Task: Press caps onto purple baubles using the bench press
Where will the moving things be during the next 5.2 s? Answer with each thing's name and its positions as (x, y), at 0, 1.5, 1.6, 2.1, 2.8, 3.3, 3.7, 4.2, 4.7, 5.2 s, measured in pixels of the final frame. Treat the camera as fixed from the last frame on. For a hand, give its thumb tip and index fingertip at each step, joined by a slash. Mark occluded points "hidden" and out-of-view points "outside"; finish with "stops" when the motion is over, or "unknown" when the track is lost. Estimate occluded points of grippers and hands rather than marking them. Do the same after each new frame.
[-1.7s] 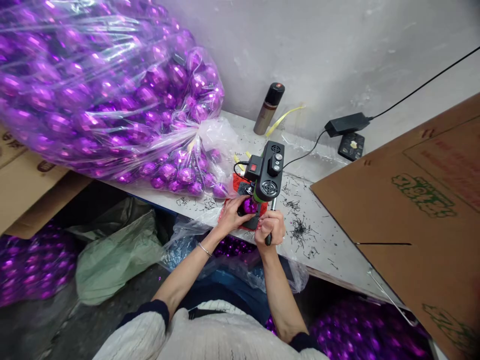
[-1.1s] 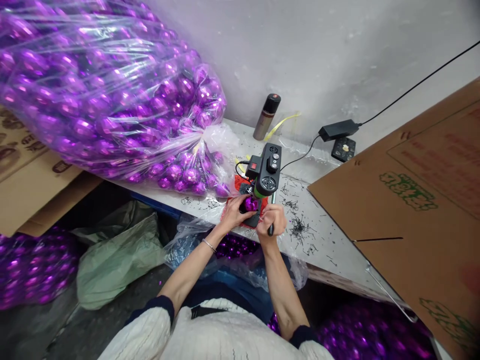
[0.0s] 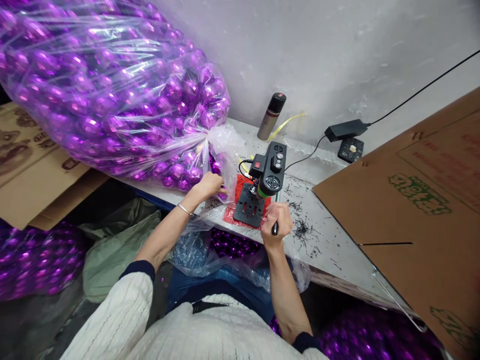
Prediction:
black-handled press lever: (275, 226) (287, 218) (286, 218) (285, 220) (283, 222) (276, 225) (272, 227) (271, 228) (269, 227) (277, 225)
shiny purple bauble: (222, 193) (242, 202) (244, 201) (251, 204) (254, 204) (253, 203) (252, 204) (253, 203) (252, 203) (243, 253)
left hand: (227, 193)/(220, 191) (245, 200)/(243, 195) (246, 201)/(243, 195) (254, 212)/(249, 197) (257, 211)/(252, 196) (257, 209)/(252, 197) (256, 210)/(252, 197) (256, 210)/(252, 198) (256, 209)/(252, 197) (248, 267)/(248, 242)
right hand: (274, 209)/(265, 218) (281, 198)/(274, 212) (280, 199)/(273, 211) (279, 202)/(271, 211) (278, 204)/(269, 211) (272, 211)/(264, 217) (269, 216)/(262, 219) (269, 216)/(262, 220) (268, 215)/(261, 221) (274, 209)/(265, 216)

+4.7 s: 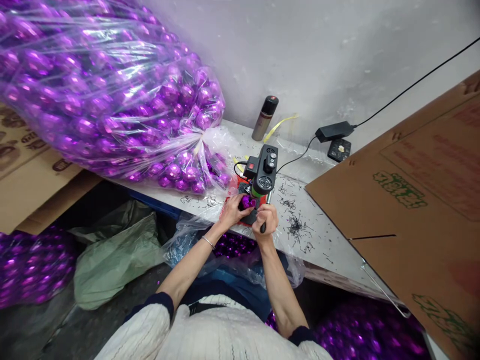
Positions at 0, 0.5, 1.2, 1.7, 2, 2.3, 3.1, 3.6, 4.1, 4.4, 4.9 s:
black-handled press lever: (264, 224) (272, 221) (269, 222) (281, 213) (278, 217) (275, 220) (266, 224) (277, 218) (273, 219) (272, 220) (275, 218)
shiny purple bauble: (247, 202) (240, 251) hidden hidden hidden hidden hidden hidden hidden hidden hidden
shiny purple bauble: hidden hidden (228, 178) (239, 202) (248, 201) (250, 201) (249, 202) (247, 205) (231, 246) hidden hidden
shiny purple bauble: hidden hidden hidden hidden hidden hidden hidden hidden hidden (220, 166) (227, 196)
left hand: (252, 208)/(248, 196) (245, 265)/(244, 240) (233, 180)/(228, 174) (242, 207)/(235, 197) (250, 209)/(246, 194) (253, 211)/(247, 194) (252, 211)/(246, 195) (253, 211)/(246, 193) (227, 196)/(230, 189) (223, 173)/(225, 161) (221, 192)/(228, 189)
right hand: (263, 212)/(256, 218) (269, 206)/(260, 213) (267, 207)/(260, 216) (276, 194)/(270, 208) (273, 199)/(265, 208) (271, 203)/(263, 210) (265, 213)/(258, 217) (275, 203)/(265, 212) stops

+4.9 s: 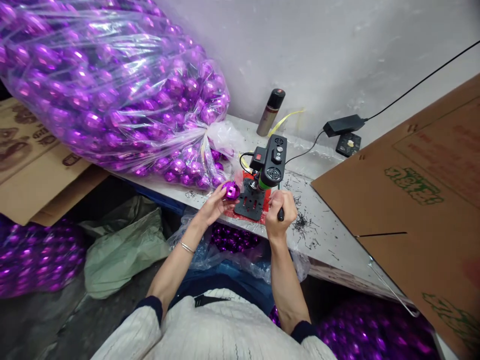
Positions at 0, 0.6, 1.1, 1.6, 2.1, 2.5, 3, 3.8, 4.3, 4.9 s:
black-handled press lever: (281, 212) (280, 213) (280, 214) (279, 215) (278, 215) (278, 216) (272, 218) (269, 218) (277, 214) (275, 215)
shiny purple bauble: (231, 191) (245, 200) (250, 198) (252, 199) (253, 197) (253, 199) (252, 199) (253, 198) (249, 243) hidden
left hand: (225, 186)/(232, 184) (249, 208)/(241, 192) (252, 206)/(249, 190) (255, 207)/(252, 189) (258, 207)/(251, 187) (255, 207)/(251, 191) (255, 206)/(252, 190) (255, 205)/(251, 190) (254, 261)/(252, 230) (232, 175)/(230, 161)
right hand: (277, 196)/(269, 206) (276, 197)/(268, 205) (276, 198)/(267, 205) (275, 200)/(267, 207) (275, 200)/(267, 207) (274, 201)/(267, 207) (270, 207)/(263, 210) (267, 208)/(260, 213) (275, 199)/(267, 208) (273, 201)/(264, 208)

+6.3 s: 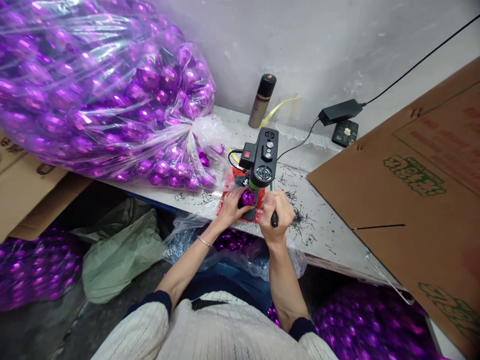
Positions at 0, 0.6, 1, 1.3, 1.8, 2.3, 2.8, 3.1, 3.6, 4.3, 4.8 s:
black-handled press lever: (275, 216) (264, 221) (264, 222) (263, 221) (274, 216) (268, 219) (273, 216) (279, 212) (275, 215) (265, 221) (264, 221)
shiny purple bauble: (247, 198) (247, 197) (247, 197) (247, 196) (244, 230) hidden hidden hidden hidden hidden hidden
shiny purple bauble: hidden hidden hidden hidden hidden hidden (210, 174) (231, 199) (245, 195) stops
left hand: (252, 205)/(246, 188) (250, 205)/(245, 188) (251, 206)/(245, 188) (250, 205)/(245, 189) (249, 243)/(245, 218) (210, 163)/(207, 162) (213, 171)/(213, 163) (232, 196)/(234, 195) (249, 204)/(242, 187) (250, 206)/(246, 188) (250, 206)/(246, 189)
right hand: (268, 198)/(259, 205) (262, 208)/(255, 213) (260, 210)/(255, 213) (260, 211)/(253, 214) (271, 197)/(262, 208) (265, 203)/(257, 211) (269, 199)/(261, 208) (272, 191)/(265, 205) (269, 197)/(260, 205) (261, 208)/(254, 212) (261, 210)/(255, 213)

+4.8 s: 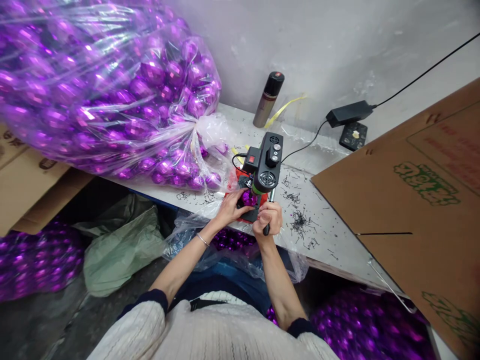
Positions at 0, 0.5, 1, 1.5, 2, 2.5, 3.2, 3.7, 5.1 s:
black-handled press lever: (267, 225) (282, 219) (273, 223) (271, 223) (276, 222) (283, 217) (285, 216) (272, 225) (278, 221)
shiny purple bauble: hidden hidden hidden (215, 184) (219, 185) (238, 196) (247, 198) (249, 198) (242, 225)
left hand: (252, 208)/(249, 190) (252, 217)/(246, 196) (221, 178)/(228, 174) (217, 191)/(217, 179) (218, 185)/(219, 175) (245, 200)/(235, 189) (251, 205)/(244, 191) (251, 208)/(247, 190) (246, 237)/(241, 216)
right hand: (265, 214)/(258, 216) (279, 200)/(267, 211) (272, 206)/(262, 216) (269, 207)/(261, 215) (274, 203)/(264, 212) (278, 196)/(270, 211) (279, 195)/(271, 210) (269, 209)/(260, 214) (276, 203)/(265, 211)

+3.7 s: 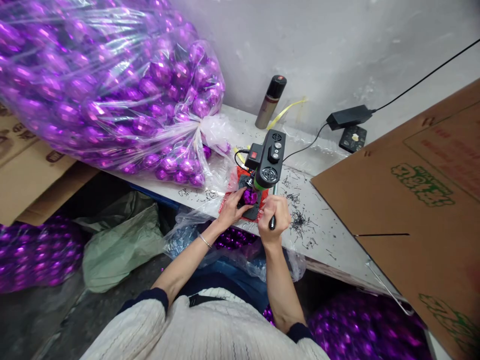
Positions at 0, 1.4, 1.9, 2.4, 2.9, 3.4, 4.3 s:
black-handled press lever: (272, 220) (278, 215) (272, 218) (272, 218) (281, 213) stops
shiny purple bauble: (250, 196) (242, 222) hidden hidden hidden hidden hidden
shiny purple bauble: hidden hidden hidden (214, 152) (230, 198) (243, 194) (250, 195)
left hand: (252, 205)/(248, 188) (246, 234)/(242, 213) (210, 155)/(212, 151) (222, 154)/(217, 142) (228, 193)/(231, 191) (248, 202)/(242, 187) (253, 206)/(250, 189)
right hand: (269, 204)/(261, 209) (277, 197)/(266, 206) (271, 202)/(261, 210) (269, 203)/(259, 209) (277, 192)/(269, 206) (280, 188)/(271, 203) (277, 194)/(267, 204)

